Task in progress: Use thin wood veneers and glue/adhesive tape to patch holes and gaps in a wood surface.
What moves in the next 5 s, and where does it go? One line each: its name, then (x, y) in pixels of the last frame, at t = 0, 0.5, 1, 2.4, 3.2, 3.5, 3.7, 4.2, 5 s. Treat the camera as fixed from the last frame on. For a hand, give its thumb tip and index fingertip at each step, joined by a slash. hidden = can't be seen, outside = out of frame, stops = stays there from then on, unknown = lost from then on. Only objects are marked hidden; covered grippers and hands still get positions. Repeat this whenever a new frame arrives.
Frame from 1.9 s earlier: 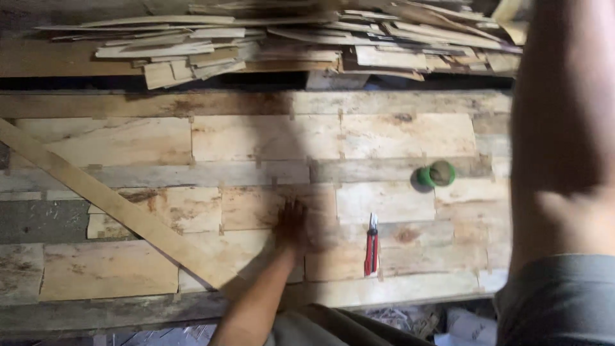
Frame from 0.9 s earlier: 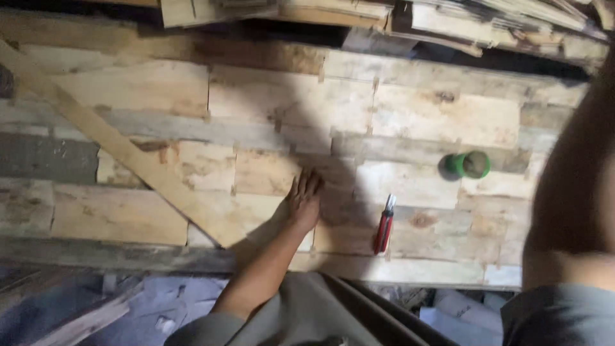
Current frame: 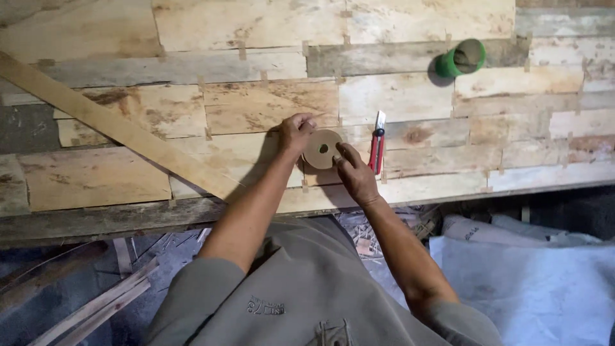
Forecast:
red utility knife: (378, 144) (378, 144) (372, 144) (341, 132) (331, 129) (359, 136) (369, 145) (382, 148) (403, 154)
small piece of brown tape: hidden hidden hidden hidden hidden (319, 117) (316, 111) (376, 128) (467, 74)
left hand: (312, 121)/(312, 116) (306, 110)/(306, 105) (326, 124)/(325, 116) (321, 126)/(328, 116) (315, 123)/(328, 111) (323, 123)/(324, 112) (318, 110)/(320, 105) (371, 128)/(377, 127) (468, 69)/(466, 61)
right hand: (338, 164)/(337, 157) (341, 167)/(337, 161) (362, 152)/(379, 141) (349, 139)/(347, 134) (346, 136)/(342, 129) (363, 144)/(363, 144) (373, 150)/(375, 150) (381, 125)/(375, 126) (472, 73)/(470, 69)

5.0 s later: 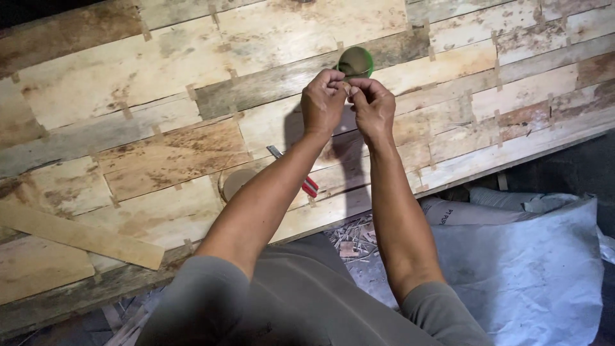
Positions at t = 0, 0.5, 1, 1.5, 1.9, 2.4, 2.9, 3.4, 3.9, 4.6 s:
small piece of brown tape: (348, 89) (354, 63) (359, 67) (362, 68) (360, 71) (352, 70) (340, 73) (247, 105) (187, 108) (188, 107)
left hand: (345, 85)/(342, 76) (345, 66)/(336, 53) (357, 64)/(330, 60) (346, 57)/(331, 56) (353, 69)/(352, 71) (344, 70)/(345, 73) (330, 75)/(331, 78) (243, 113)/(245, 115) (196, 145)/(183, 124) (196, 139)/(182, 114)
right hand: (353, 88)/(351, 83) (365, 63)/(373, 58) (367, 67)/(377, 62) (373, 69)/(386, 60) (369, 69)/(380, 59) (359, 62)/(365, 61) (353, 73)/(355, 74) (248, 102)/(249, 104) (185, 103)/(195, 102) (180, 104)/(187, 102)

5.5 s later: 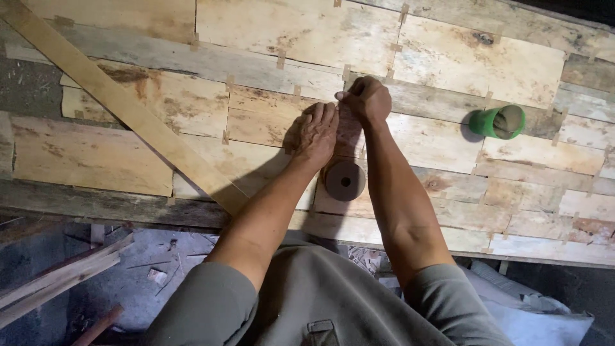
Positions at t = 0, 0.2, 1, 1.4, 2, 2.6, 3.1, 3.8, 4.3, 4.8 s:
brown paper tape roll: (345, 181) (345, 181) (345, 181) (345, 181) (345, 181) (345, 181) (345, 181) (364, 185) (347, 181) (303, 164)
red utility knife: (401, 195) (401, 195) (401, 195) (401, 195) (401, 195) (401, 195) (404, 183) (431, 220) (452, 227) (421, 197)
small piece of brown tape: (339, 99) (339, 98) hidden hidden hidden (360, 109) stops
left hand: (329, 134)/(334, 108) (334, 135)/(334, 110) (334, 134)/(334, 109) (328, 128)/(336, 112) (319, 145)/(318, 125) (211, 249)/(209, 251) (247, 251)/(253, 250) (388, 229)/(378, 185) (374, 226)/(361, 179) (335, 205)/(311, 169)
right hand: (336, 97)/(354, 98) (336, 93)/(354, 97) (335, 100)/(357, 94) (390, 62)/(368, 81) (371, 53)/(350, 73) (418, 189)/(425, 186) (403, 202)/(412, 205) (429, 238)/(433, 239) (447, 234)/(449, 234) (414, 217)/(433, 210)

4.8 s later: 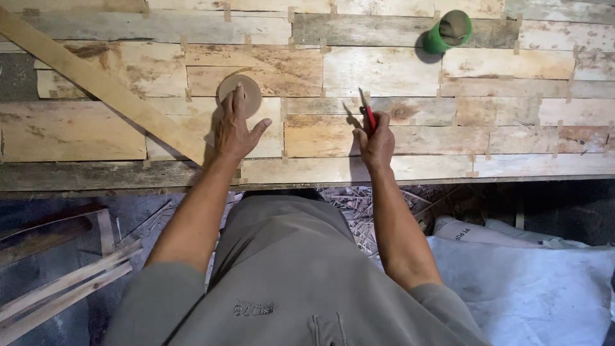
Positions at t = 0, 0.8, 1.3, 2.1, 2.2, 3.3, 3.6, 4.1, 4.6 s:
red utility knife: (369, 117) (423, 132) (420, 139) (330, 125) (316, 117) (256, 77) stops
left hand: (270, 121)/(236, 84) (271, 157)/(262, 142) (234, 112)/(231, 110) (234, 55)/(235, 54) (230, 49)/(230, 48) (223, 59)/(226, 53) (221, 63)/(227, 54) (223, 65)/(230, 53) (217, 60)/(227, 49)
right hand: (359, 129)/(374, 115) (409, 138)/(414, 139) (411, 145)/(419, 146) (317, 128)/(322, 126) (304, 119)/(308, 116) (251, 71)/(253, 75) (250, 69)/(252, 73) (245, 70)/(250, 69) (252, 75)/(250, 67)

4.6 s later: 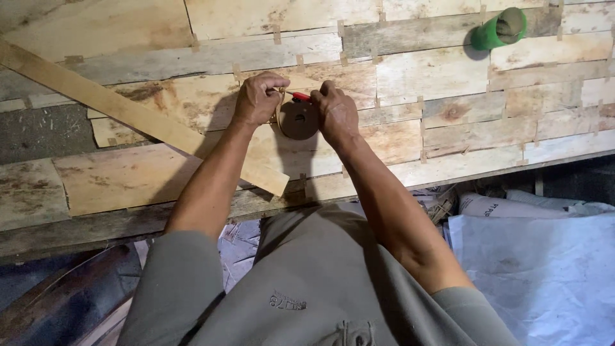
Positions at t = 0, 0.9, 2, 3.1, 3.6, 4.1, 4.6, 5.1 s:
brown paper tape roll: (299, 118) (299, 118) (301, 127) (309, 136) stops
red utility knife: (304, 97) (331, 123) (350, 137) stops
small piece of brown tape: hidden hidden hidden (458, 142) (516, 96) (543, 64) (544, 46) (538, 48)
left hand: (277, 94)/(287, 82) (270, 94)/(271, 85) (279, 85)/(280, 81) (462, 126)/(459, 133) (515, 92)/(511, 92) (551, 57)/(547, 55) (521, 41)/(520, 25) (537, 45)/(507, 42)
right hand: (317, 107)/(313, 98) (336, 138)/(343, 120) (313, 146)/(306, 132) (469, 141)/(466, 139) (524, 102)/(525, 93) (540, 66)/(540, 64) (552, 50)/(565, 43) (546, 45)/(562, 42)

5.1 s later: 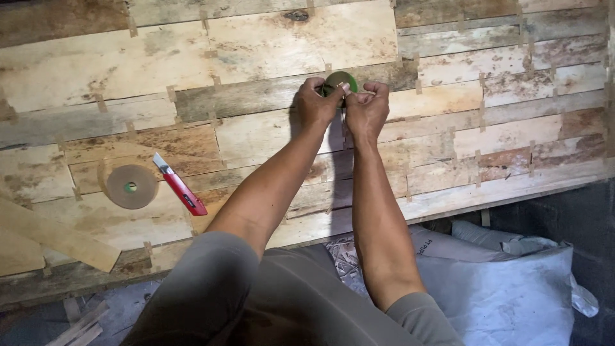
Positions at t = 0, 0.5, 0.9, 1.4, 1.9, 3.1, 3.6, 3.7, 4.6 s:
small piece of brown tape: (347, 91) (348, 93) (348, 88) (346, 85) (340, 86) (316, 178) (301, 223) (299, 226) (265, 237)
left hand: (346, 88)/(323, 83) (345, 84)/(325, 80) (341, 84)/(336, 81) (341, 85)/(340, 86) (334, 83)/(334, 87) (249, 199)/(248, 195) (231, 260)/(223, 242) (229, 265)/(220, 244) (203, 239)/(188, 215)
right hand: (349, 89)/(366, 86) (356, 96)/(371, 90) (355, 91)/(371, 80) (367, 89)/(379, 77) (344, 108)/(344, 80) (322, 177)/(323, 177) (308, 220)/(308, 220) (307, 224)/(308, 223) (269, 238)/(270, 234)

